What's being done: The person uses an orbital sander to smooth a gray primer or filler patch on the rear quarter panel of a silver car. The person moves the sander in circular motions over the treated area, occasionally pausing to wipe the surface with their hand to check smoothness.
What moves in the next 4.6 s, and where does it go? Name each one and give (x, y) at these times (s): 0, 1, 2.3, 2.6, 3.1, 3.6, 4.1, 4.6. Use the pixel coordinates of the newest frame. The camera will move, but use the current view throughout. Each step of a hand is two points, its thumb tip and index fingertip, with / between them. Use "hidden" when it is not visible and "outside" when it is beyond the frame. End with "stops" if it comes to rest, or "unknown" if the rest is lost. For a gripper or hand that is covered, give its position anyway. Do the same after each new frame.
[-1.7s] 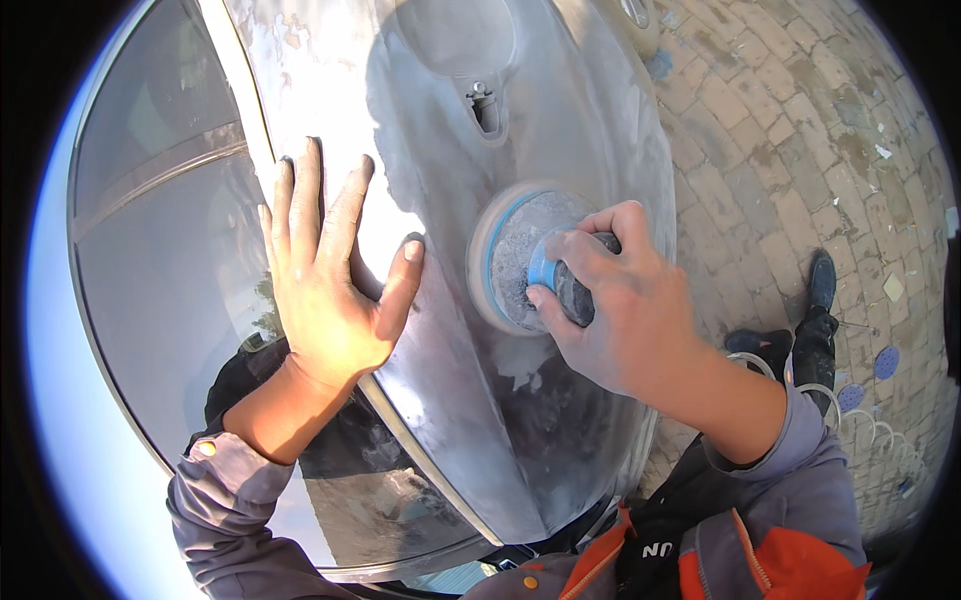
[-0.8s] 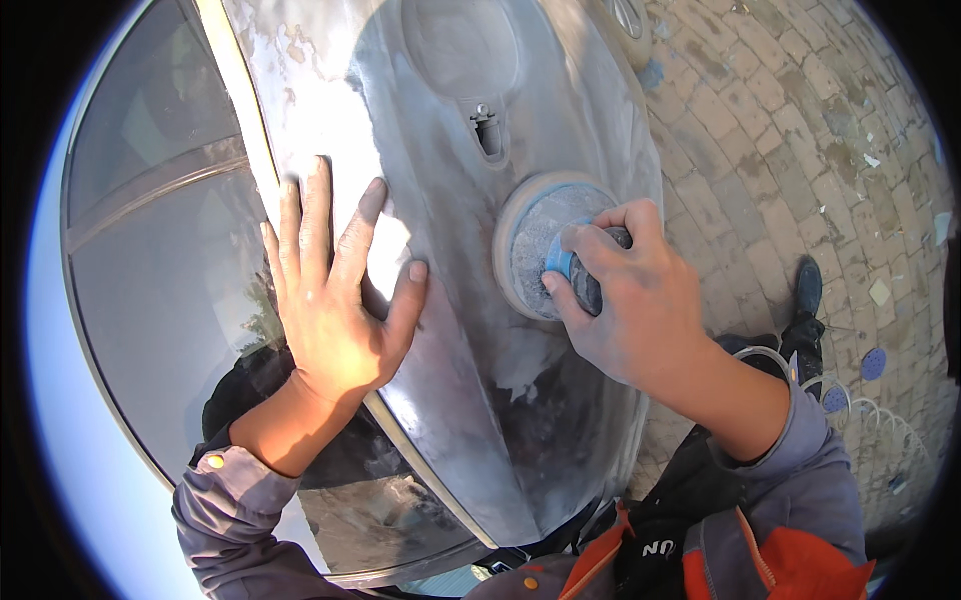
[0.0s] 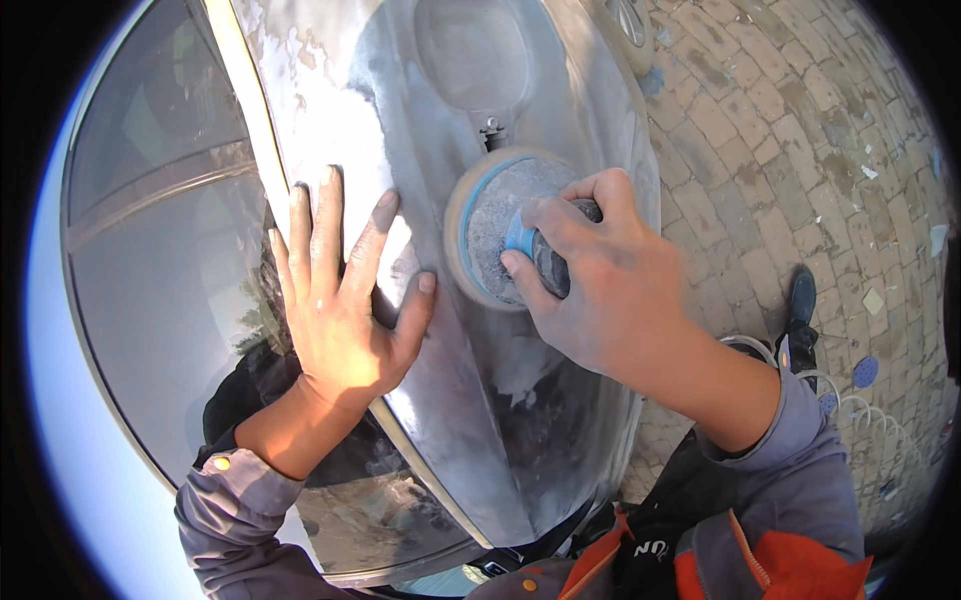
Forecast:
blue and gray orbital sander: (521, 232) (571, 324) (587, 214) (578, 386) (530, 292) (553, 335) (544, 294) (564, 291)
left hand: (409, 284)/(390, 195) (396, 273)/(383, 191) (393, 265)/(357, 183) (393, 268)/(349, 182) (383, 265)/(369, 184) (395, 273)/(376, 190) (399, 279)/(386, 193) (399, 282)/(386, 196)
right hand: (535, 262)/(547, 224) (560, 353)/(580, 324) (582, 222)/(606, 193) (572, 420)/(576, 409) (549, 343)/(546, 331) (559, 385)/(556, 366) (556, 353)/(560, 331) (558, 337)/(564, 313)

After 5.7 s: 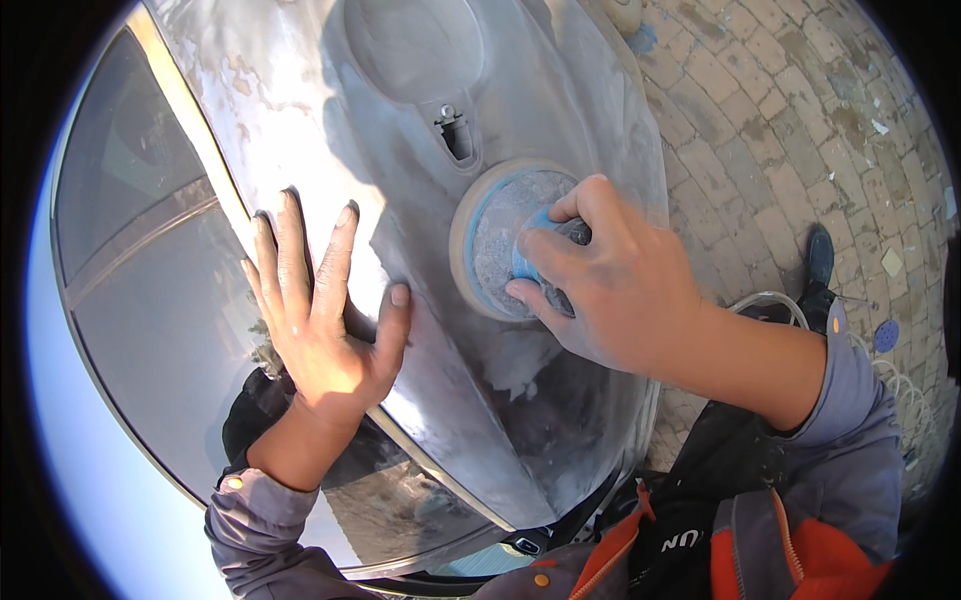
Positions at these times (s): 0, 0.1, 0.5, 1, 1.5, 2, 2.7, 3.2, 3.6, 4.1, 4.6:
blue and gray orbital sander: (532, 243) (537, 250) (547, 232) (494, 187) (504, 187) (545, 267) (544, 316) (572, 355) (572, 339) (555, 291) (521, 215)
right hand: (535, 290)/(537, 250) (533, 298)/(534, 254) (537, 269)/(537, 232) (511, 227)/(513, 182) (504, 232)/(510, 190) (537, 313)/(541, 286) (560, 359)/(549, 346) (568, 386)/(559, 379) (570, 377)/(563, 372) (575, 340)/(564, 330) (532, 268)/(547, 242)

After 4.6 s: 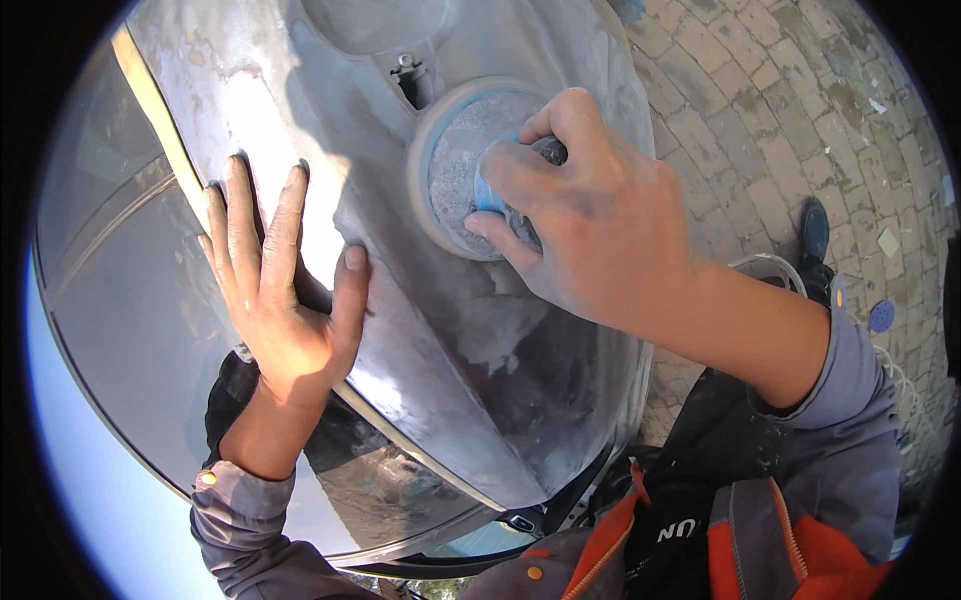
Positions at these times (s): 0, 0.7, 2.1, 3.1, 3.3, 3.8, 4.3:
blue and gray orbital sander: (493, 171) (497, 161) (559, 290) (549, 291) (543, 261) (544, 279) (534, 237)
right hand: (507, 230)/(522, 199) (496, 199)/(518, 150) (551, 320)/(573, 291) (543, 334)/(552, 308) (539, 319)/(551, 295) (536, 320)/(546, 298) (539, 306)/(548, 285)

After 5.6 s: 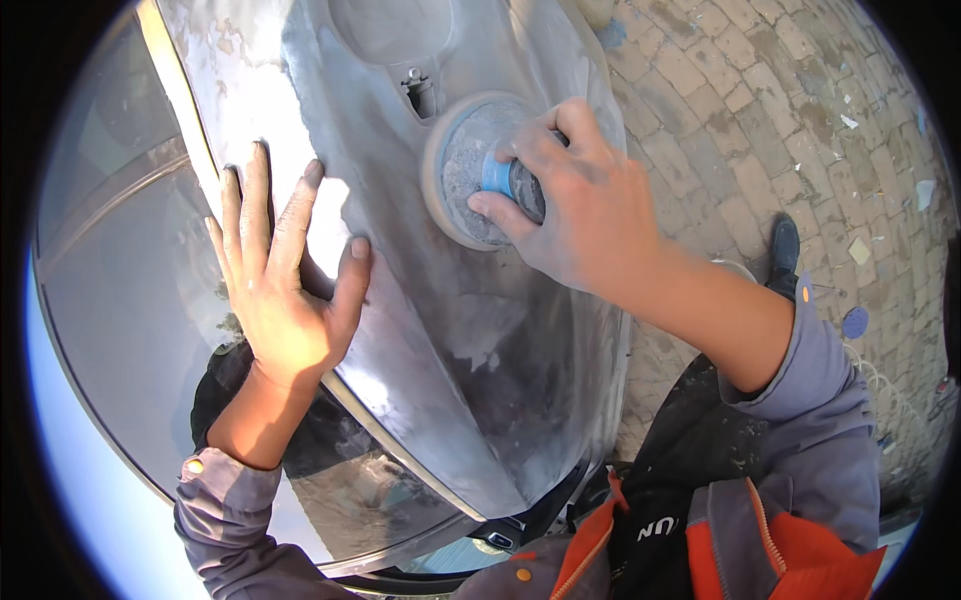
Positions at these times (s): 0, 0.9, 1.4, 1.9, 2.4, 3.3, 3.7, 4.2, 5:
blue and gray orbital sander: (497, 174) (517, 349) (515, 227) (568, 157) (736, 268) (813, 292) (825, 301) (824, 307) (796, 276)
left hand: (343, 247)/(316, 166) (339, 242)/(315, 164) (342, 241)/(316, 167) (357, 246)/(330, 170) (458, 178)/(389, 110) (790, 304)/(764, 258) (770, 307)/(754, 286) (790, 348)/(769, 290) (637, 371)/(629, 347)
right hand: (492, 217)/(515, 173) (508, 382)/(525, 356) (503, 253)/(533, 214) (551, 159)/(589, 137) (727, 242)/(744, 231) (814, 244)/(789, 249) (831, 260)/(809, 264) (828, 268)/(807, 275) (790, 236)/(790, 235)

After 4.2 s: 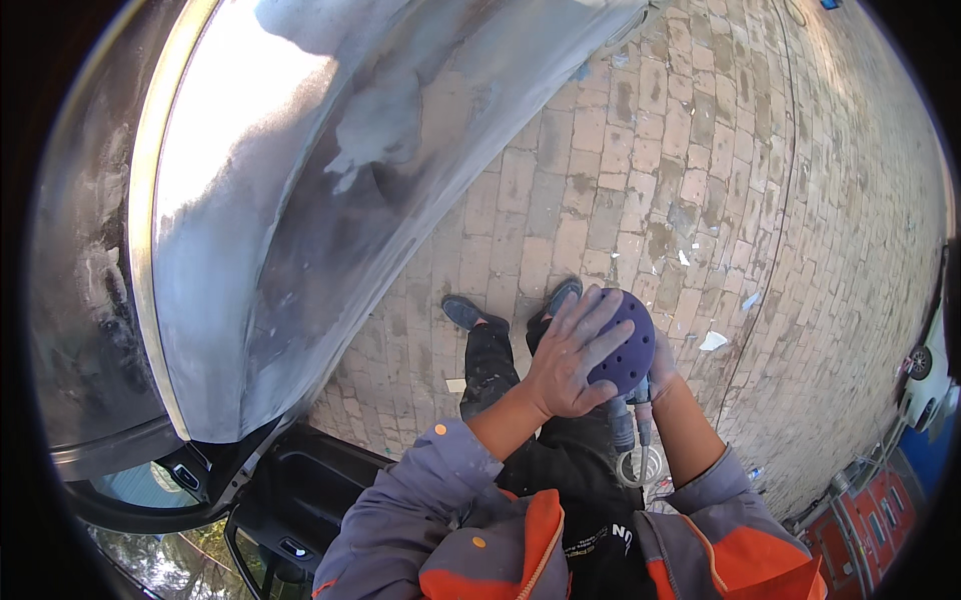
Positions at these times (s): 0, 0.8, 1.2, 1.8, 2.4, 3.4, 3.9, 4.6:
blue and gray orbital sander: (617, 348) (614, 308) (595, 200) (597, 215) (584, 221) (588, 228) (536, 113) (513, 75)
left hand: (588, 361)/(584, 306) (466, 299)/(476, 268) outside outside outside outside outside outside
right hand: (637, 321)/(613, 318) (627, 276)/(626, 277) (617, 175)/(608, 173) (633, 192)/(619, 185) (615, 200)/(607, 195) (605, 204)/(606, 204) (521, 132)/(562, 123) (490, 87)/(523, 81)

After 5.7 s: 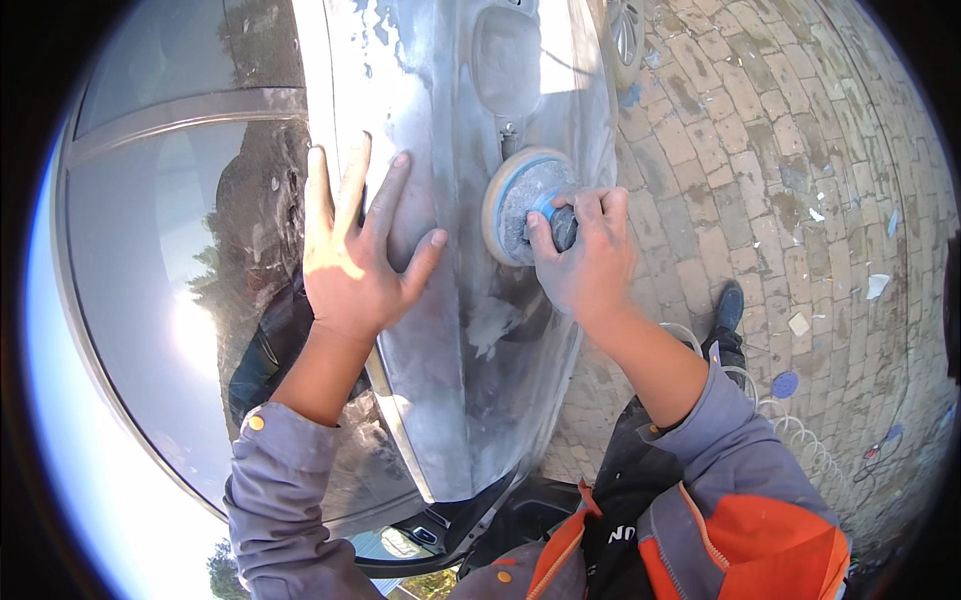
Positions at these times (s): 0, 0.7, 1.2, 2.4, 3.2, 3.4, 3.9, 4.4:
blue and gray orbital sander: (539, 210) (528, 175) (530, 242) (525, 249) (541, 222) (517, 232) (530, 229) (538, 251)
right hand: (527, 226)/(551, 211) (524, 192)/(550, 176) (521, 251)/(548, 235) (518, 262)/(543, 246) (527, 237)/(554, 220) (516, 244)/(542, 226) (523, 242)/(550, 225) (520, 272)/(544, 254)

